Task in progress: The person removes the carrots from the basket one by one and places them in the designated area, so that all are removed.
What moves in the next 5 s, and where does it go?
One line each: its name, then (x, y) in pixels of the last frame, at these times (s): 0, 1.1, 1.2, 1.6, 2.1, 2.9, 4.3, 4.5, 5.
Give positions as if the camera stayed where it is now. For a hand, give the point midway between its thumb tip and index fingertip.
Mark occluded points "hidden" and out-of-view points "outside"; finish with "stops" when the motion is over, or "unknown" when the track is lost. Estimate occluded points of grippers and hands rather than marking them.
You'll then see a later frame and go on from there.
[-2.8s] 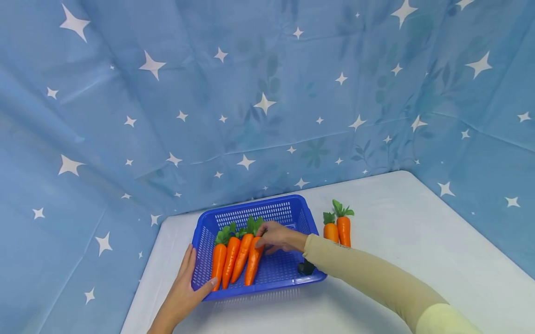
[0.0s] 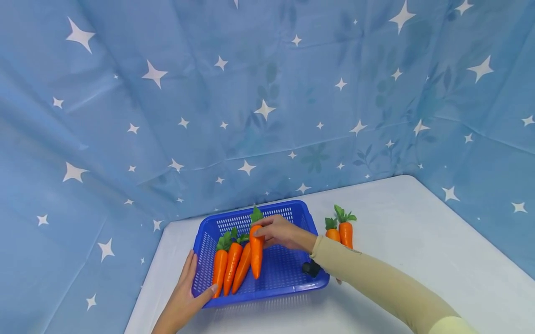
orange carrot with green leaves: (257, 250) (271, 232) (274, 230) (284, 226) (298, 223) (327, 218) (365, 231) (366, 235) (364, 239)
right hand: (257, 232) (271, 213) (274, 212) (285, 208) (299, 203) (327, 199) (364, 213) (364, 217) (361, 222)

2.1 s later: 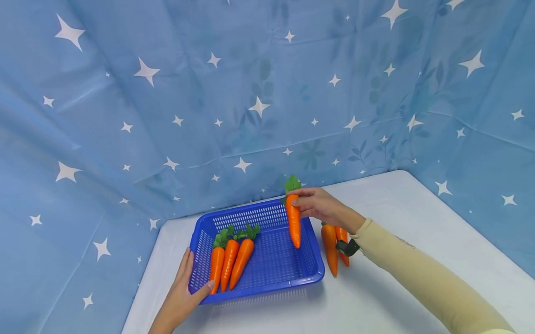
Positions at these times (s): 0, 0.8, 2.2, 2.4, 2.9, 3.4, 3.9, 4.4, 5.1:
orange carrot with green leaves: (293, 219) (322, 214) (360, 225) (361, 230) stops
right hand: (294, 199) (322, 195) (358, 208) (359, 212) (356, 218) (352, 217) (351, 216) (351, 213) (350, 202)

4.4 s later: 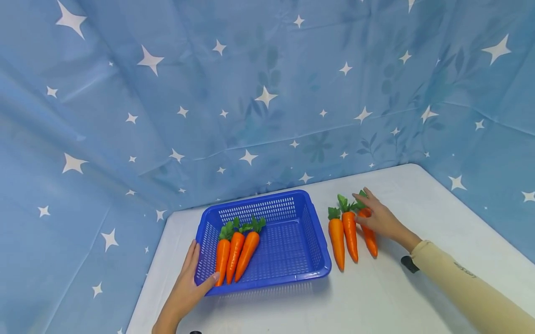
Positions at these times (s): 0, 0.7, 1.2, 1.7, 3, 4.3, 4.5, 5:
right hand: (359, 208) (358, 197) (351, 185) (335, 181) (289, 178) (259, 197) (257, 200) (255, 211)

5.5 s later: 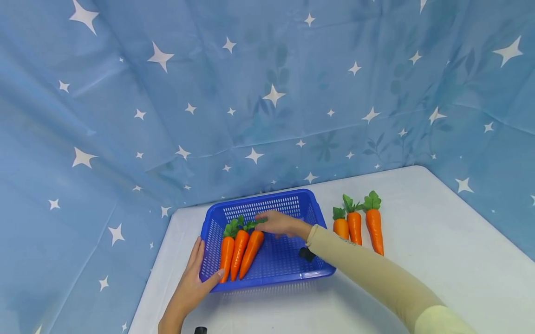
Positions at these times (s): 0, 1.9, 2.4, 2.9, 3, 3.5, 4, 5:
orange carrot with green leaves: (252, 251) (251, 255) (252, 254) (260, 253) (261, 253) (262, 254) (264, 253) (262, 237)
right hand: (258, 226) (255, 242) (255, 247) (262, 244) (262, 243) (264, 245) (263, 245) (260, 222)

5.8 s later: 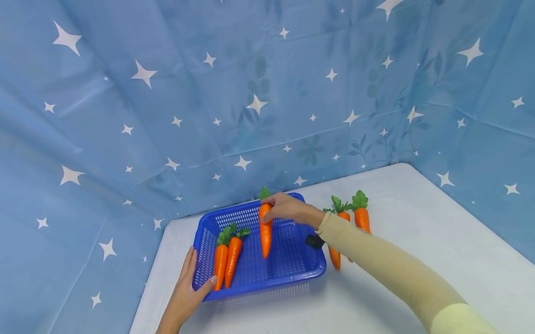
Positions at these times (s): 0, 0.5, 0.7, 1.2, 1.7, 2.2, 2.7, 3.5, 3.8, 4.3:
orange carrot with green leaves: (266, 229) (279, 224) (285, 221) (304, 217) (322, 215) (342, 216) (363, 213) (384, 221) (383, 226) (380, 229)
right hand: (265, 213) (278, 208) (285, 204) (305, 201) (324, 199) (344, 197) (365, 195) (384, 201) (382, 206) (380, 210)

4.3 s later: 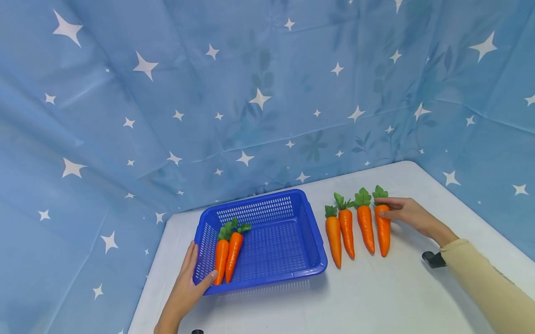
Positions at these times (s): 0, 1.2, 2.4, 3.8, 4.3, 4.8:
right hand: (383, 208) (379, 202) (341, 184) (289, 164) (272, 173) (259, 187)

